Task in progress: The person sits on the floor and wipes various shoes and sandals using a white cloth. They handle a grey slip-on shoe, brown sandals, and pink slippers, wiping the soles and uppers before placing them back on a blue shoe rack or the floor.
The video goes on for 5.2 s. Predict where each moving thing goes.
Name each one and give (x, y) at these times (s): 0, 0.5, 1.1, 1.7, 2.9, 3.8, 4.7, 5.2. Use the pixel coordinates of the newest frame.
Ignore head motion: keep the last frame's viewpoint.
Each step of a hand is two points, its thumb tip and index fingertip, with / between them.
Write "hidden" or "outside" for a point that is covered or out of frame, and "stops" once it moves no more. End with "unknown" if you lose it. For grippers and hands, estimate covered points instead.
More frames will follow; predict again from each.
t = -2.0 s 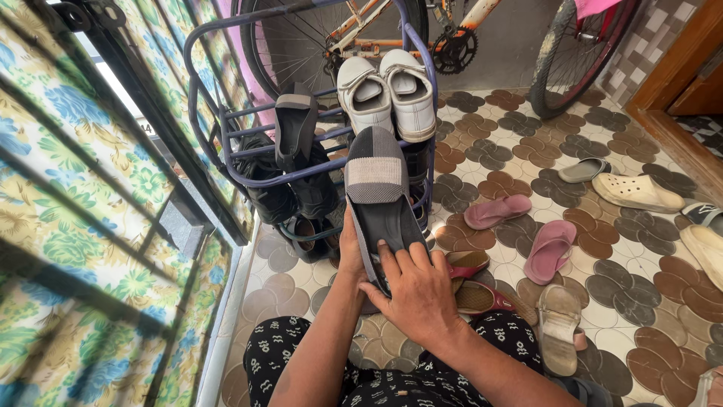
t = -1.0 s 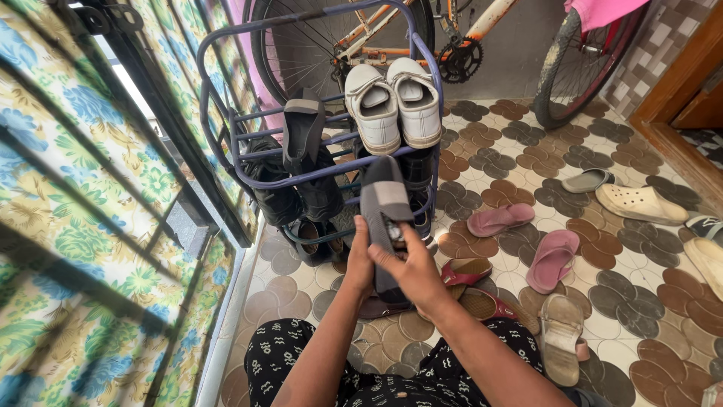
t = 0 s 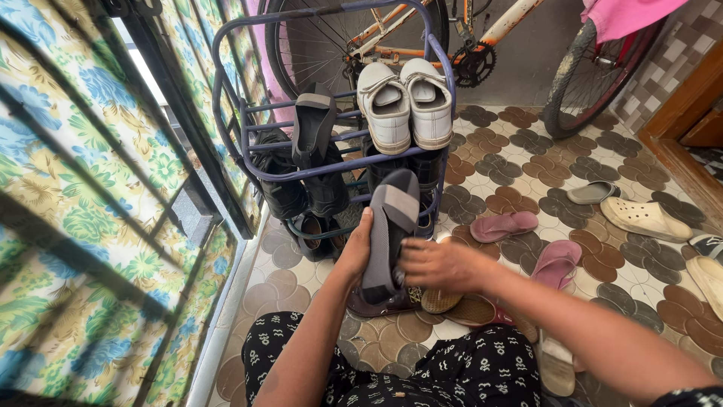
grey slip-on shoe: (389, 235) (374, 230) (377, 230) (383, 192) (266, 115) (245, 127) (257, 139) (257, 139)
grey slip-on shoe: (312, 127) (312, 127) (312, 127) (312, 127) (312, 127) (285, 124) (287, 135) (287, 135)
crumpled white cloth: (383, 287) (375, 321) (375, 321) (375, 321) (375, 321) (375, 321) (386, 327) (376, 309)
left hand: (366, 208)/(396, 223) (339, 204)/(376, 206) (368, 214)/(344, 211) (316, 198)/(291, 164) (251, 124)/(247, 113) (265, 167)/(263, 148) (372, 336)/(363, 326) (387, 324)/(380, 308)
right hand: (424, 275)/(403, 274) (427, 255)/(420, 253) (381, 281)/(402, 237) (394, 239)/(387, 220) (255, 168)/(235, 143) (287, 168)/(285, 154) (399, 357)/(388, 346) (378, 307)/(379, 308)

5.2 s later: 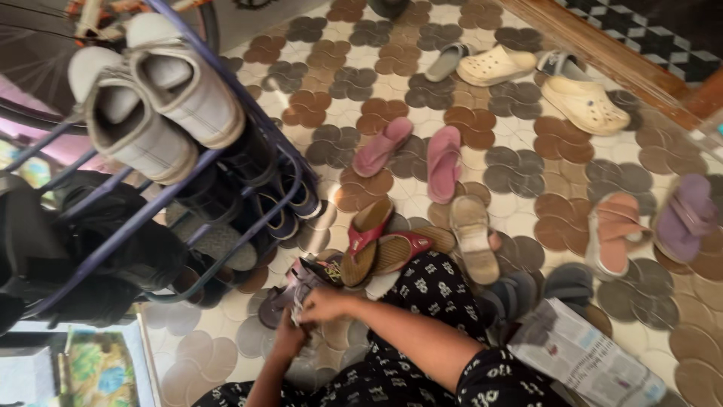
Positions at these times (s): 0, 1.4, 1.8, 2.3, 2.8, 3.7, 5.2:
dark brown leather sandal: (296, 289) (296, 289) (301, 286) (291, 282) (289, 308) (271, 355) (262, 318)
crumpled white cloth: (300, 311) (309, 285) (342, 277) (353, 275) (303, 274) (308, 281) (290, 269)
left hand: (318, 320)/(305, 306) (297, 277)/(338, 277) (290, 274)/(289, 287) (261, 277)/(273, 283) (292, 296)/(280, 299) (301, 329)/(303, 316) (249, 291)/(244, 288)
right hand: (294, 322)/(300, 314) (321, 284)/(315, 272) (338, 283)/(332, 273) (343, 281)/(349, 260) (313, 288)/(298, 271) (338, 288)/(308, 290) (316, 282)/(283, 277)

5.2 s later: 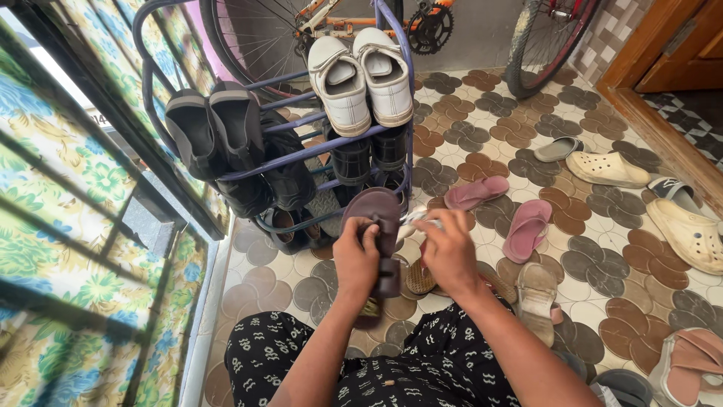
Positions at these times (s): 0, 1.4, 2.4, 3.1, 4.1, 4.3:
dark brown leather sandal: (374, 249) (397, 245) (365, 255) (352, 236) (354, 226) (360, 228)
crumpled white cloth: (416, 219) (380, 215) (387, 238) (374, 267) (396, 275) (406, 264)
left hand: (372, 227)/(368, 225) (360, 220)/(379, 203) (349, 218)/(334, 201) (319, 204)/(320, 185) (341, 216)/(324, 211) (349, 218)/(345, 222)
right hand: (429, 237)/(411, 221) (397, 229)/(384, 218) (394, 258)/(387, 249) (377, 267)/(372, 262) (385, 252)/(388, 254) (395, 244)/(396, 249)

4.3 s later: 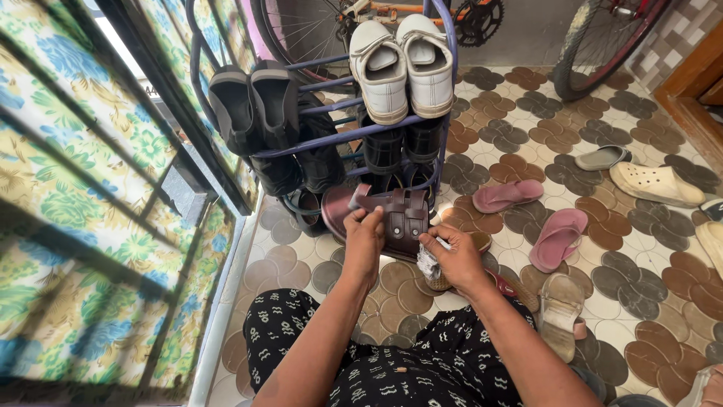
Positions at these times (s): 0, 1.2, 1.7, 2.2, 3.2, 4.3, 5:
dark brown leather sandal: (386, 219) (376, 219) (382, 216) (431, 227) (408, 227) (364, 206) (383, 221)
crumpled white cloth: (429, 260) (421, 234) (483, 201) (473, 240) (396, 204) (396, 234) (416, 237)
left hand: (376, 209)/(371, 212) (335, 211)/(349, 196) (342, 204)/(367, 189) (366, 207)/(374, 201) (359, 207)/(411, 203) (310, 187)/(368, 167) (333, 203)/(386, 187)
right hand: (420, 239)/(421, 243) (433, 251)/(418, 231) (486, 211)/(488, 198) (461, 225)/(456, 224) (407, 255)/(401, 247) (418, 270)/(400, 263) (390, 268)/(399, 247)

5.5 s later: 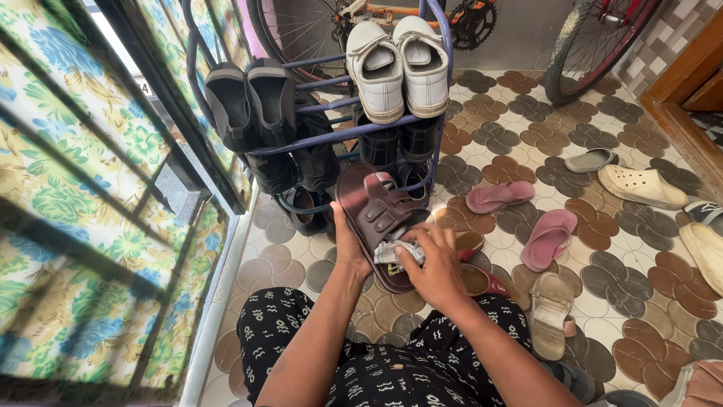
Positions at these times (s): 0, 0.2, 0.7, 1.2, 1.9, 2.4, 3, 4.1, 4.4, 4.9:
dark brown leather sandal: (378, 220) (376, 226) (394, 226) (365, 205) (368, 211) (381, 212) (362, 211) (383, 218) (402, 229) (378, 214)
crumpled white cloth: (395, 252) (392, 252) (395, 246) (397, 241) (428, 261) (401, 280) (376, 264) (406, 240) (385, 204) (396, 251)
left hand: (327, 199)/(382, 184) (326, 208)/(377, 194) (350, 201)/(395, 189) (322, 199)/(378, 186) (317, 198)/(369, 179) (336, 198)/(374, 188) (315, 204)/(360, 187) (336, 195)/(383, 184) (357, 200)/(399, 189) (335, 193)/(385, 184)
right hand: (402, 251)/(408, 239) (402, 253)/(402, 233) (405, 247)/(399, 229) (386, 292)/(382, 258) (428, 263)/(432, 250) (404, 261)/(422, 246) (380, 301)/(369, 247) (414, 248)/(403, 223) (410, 241)/(407, 225) (423, 265)/(392, 246)

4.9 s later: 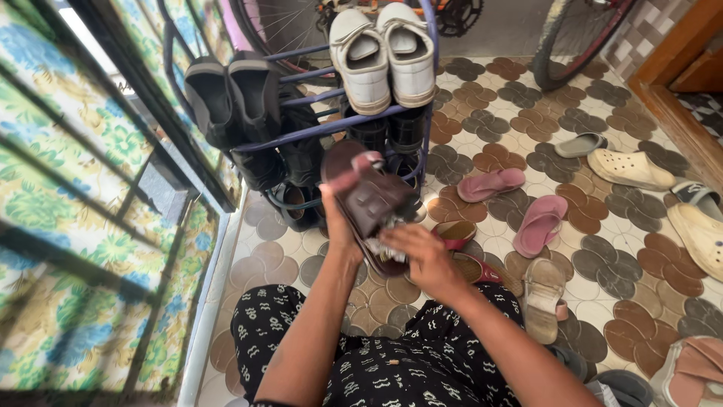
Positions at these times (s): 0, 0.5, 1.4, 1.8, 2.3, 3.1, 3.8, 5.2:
dark brown leather sandal: (367, 203) (362, 208) (419, 211) (419, 210) (408, 222) (400, 207) (392, 220) (340, 204)
crumpled white cloth: (386, 241) (391, 262) (436, 196) (455, 189) (461, 240) (413, 243) (399, 189) (417, 238)
left hand: (321, 184)/(373, 172) (318, 185)/(374, 173) (432, 245)/(409, 192) (424, 248)/(409, 192) (389, 217)/(391, 175) (413, 199)/(409, 219) (364, 194)/(380, 207) (289, 186)/(305, 192)
right hand: (414, 254)/(382, 236) (413, 284)/(384, 265) (448, 216)/(434, 195) (456, 188)/(451, 177) (459, 221)/(447, 215) (403, 243)/(405, 230) (402, 195)/(398, 179) (416, 221)/(422, 218)

